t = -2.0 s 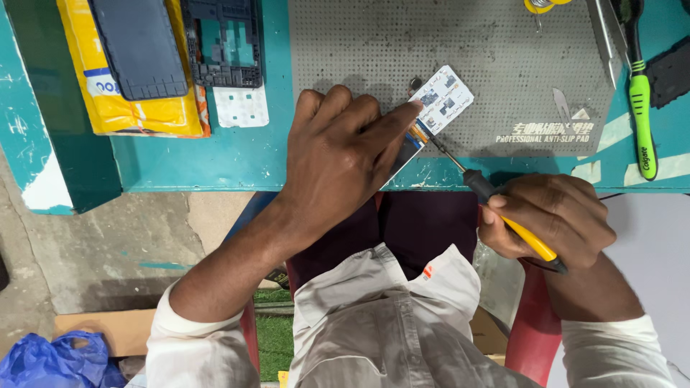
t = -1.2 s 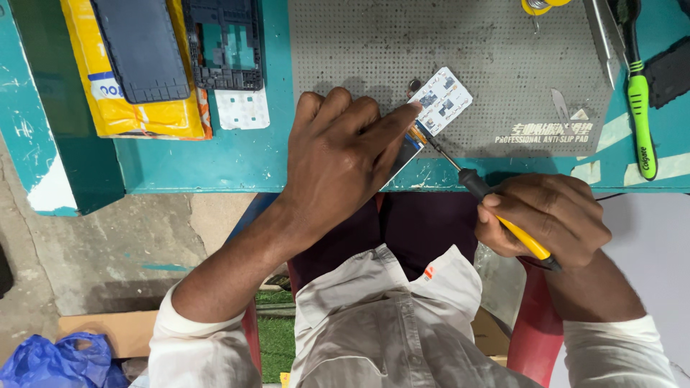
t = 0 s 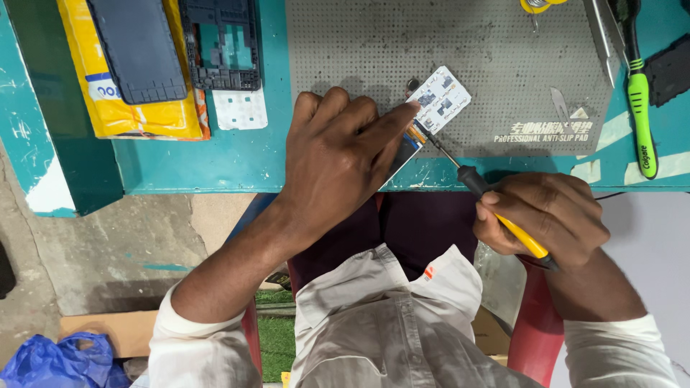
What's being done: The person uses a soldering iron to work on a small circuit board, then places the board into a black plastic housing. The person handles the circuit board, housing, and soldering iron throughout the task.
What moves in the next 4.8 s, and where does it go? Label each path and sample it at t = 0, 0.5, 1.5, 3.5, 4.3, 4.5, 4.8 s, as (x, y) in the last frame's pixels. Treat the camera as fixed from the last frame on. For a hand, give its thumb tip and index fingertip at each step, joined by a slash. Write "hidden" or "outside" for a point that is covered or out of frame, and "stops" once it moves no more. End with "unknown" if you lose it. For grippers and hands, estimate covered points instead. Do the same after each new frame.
right hand: (483, 191)/(494, 194) (483, 193)/(496, 195) (484, 193)/(495, 196) (482, 192)/(495, 194) (486, 191)/(497, 194) (490, 191)/(506, 195) (496, 196)/(512, 199)

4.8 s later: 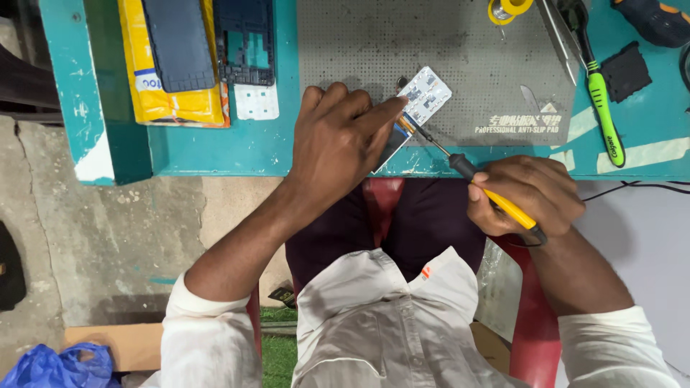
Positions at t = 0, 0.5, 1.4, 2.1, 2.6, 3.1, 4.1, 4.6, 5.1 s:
soldering iron with yellow and black handle: (482, 183) (504, 172) (501, 158) (475, 190) stops
left hand: (390, 122)/(400, 101) (391, 121)/(393, 105) (394, 119)/(389, 111) stops
right hand: (474, 175)/(487, 176) (497, 172)/(513, 165) (493, 152)/(507, 143) (470, 184)/(477, 183) stops

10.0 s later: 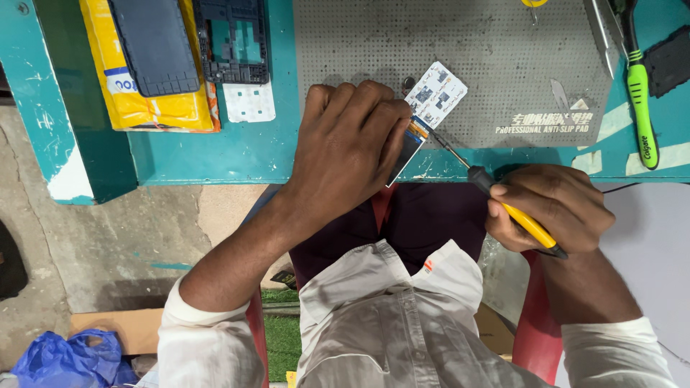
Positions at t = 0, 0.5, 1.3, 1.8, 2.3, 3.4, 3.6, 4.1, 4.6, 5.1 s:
soldering iron with yellow and black handle: (497, 197) (496, 199) (496, 199) (506, 191) (531, 184) (514, 195) (514, 192) (528, 191) (507, 202) (503, 201)
right hand: (491, 187)/(501, 187) (493, 190)/(502, 189) (492, 191)/(503, 190) (501, 191)/(518, 179) (520, 187)/(541, 168) (498, 195)/(527, 178) (496, 193)/(525, 174) (514, 191)/(531, 179) (501, 188)/(510, 189) (498, 187)/(501, 187)

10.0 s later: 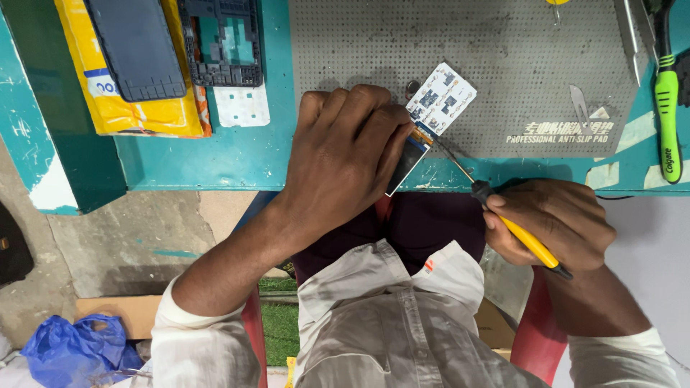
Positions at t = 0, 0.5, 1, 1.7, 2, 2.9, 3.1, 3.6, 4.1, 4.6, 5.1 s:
left hand: (408, 130)/(399, 116) (408, 130)/(399, 117) (409, 131)/(399, 118) (407, 130)/(398, 117) (408, 130)/(398, 116) (407, 130)/(397, 117) (407, 130)/(398, 117) (405, 132)/(398, 117) (402, 132)/(395, 118) (393, 139)/(400, 118) (403, 148)/(404, 121)
right hand: (490, 202)/(499, 198) (490, 201)/(499, 197) (489, 201)/(499, 197) (491, 201)/(501, 197) (488, 200)/(499, 196) (488, 203)/(498, 199) (486, 199)/(496, 197) (484, 201)/(497, 196) (490, 190)/(510, 180) (489, 192)/(508, 185) (490, 193)/(511, 191)

